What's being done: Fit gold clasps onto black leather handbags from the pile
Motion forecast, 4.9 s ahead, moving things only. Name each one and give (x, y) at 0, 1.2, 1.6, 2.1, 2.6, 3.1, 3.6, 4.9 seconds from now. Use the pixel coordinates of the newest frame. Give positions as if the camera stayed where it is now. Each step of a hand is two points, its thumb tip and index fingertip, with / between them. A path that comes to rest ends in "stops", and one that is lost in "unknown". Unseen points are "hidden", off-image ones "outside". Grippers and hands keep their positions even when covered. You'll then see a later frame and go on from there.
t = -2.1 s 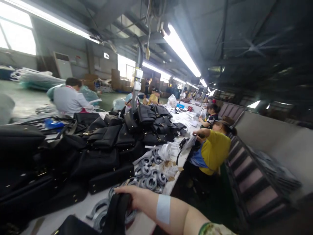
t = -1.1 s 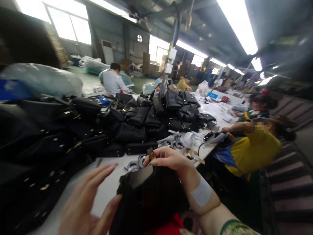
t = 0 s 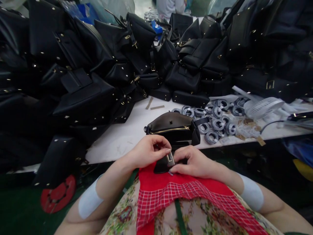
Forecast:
left hand: (171, 150)/(171, 151) (161, 143)/(161, 145) (164, 146)/(164, 145) (165, 146)/(165, 145) (163, 149)/(166, 150) (164, 146)/(164, 148) (163, 144)/(164, 146) (169, 151)/(168, 152)
right hand: (171, 171)/(170, 170) (170, 159)/(169, 160) (168, 159)/(168, 160) (167, 161)/(167, 162) (167, 164)/(166, 165) (168, 162)/(167, 164) (170, 153)/(170, 158) (170, 154)/(168, 157)

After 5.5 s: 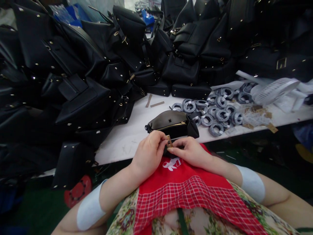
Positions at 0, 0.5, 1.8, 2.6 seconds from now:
left hand: (164, 141)/(165, 143) (163, 138)/(162, 143) (166, 149)/(175, 146) (170, 146)/(170, 148)
right hand: (169, 150)/(169, 154) (168, 158)/(168, 159) stops

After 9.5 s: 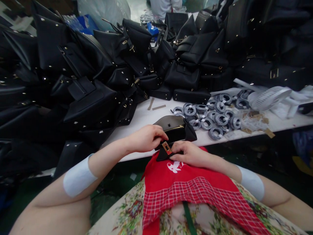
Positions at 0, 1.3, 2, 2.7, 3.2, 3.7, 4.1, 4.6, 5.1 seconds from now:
black leather handbag with gold clasp: (174, 131) (179, 130) (181, 131) (179, 127) (172, 127) stops
left hand: (161, 140)/(169, 142) (165, 141)/(167, 144) (164, 134)/(163, 136) (176, 143)/(174, 148) (176, 142)/(172, 149) stops
right hand: (171, 159)/(170, 159) (171, 157)/(169, 158) (173, 156)/(170, 157) (177, 148)/(175, 147) (178, 138)/(174, 138) (180, 139)/(178, 142) (179, 139)/(178, 140) (177, 142)/(173, 137) (177, 138)/(178, 143)

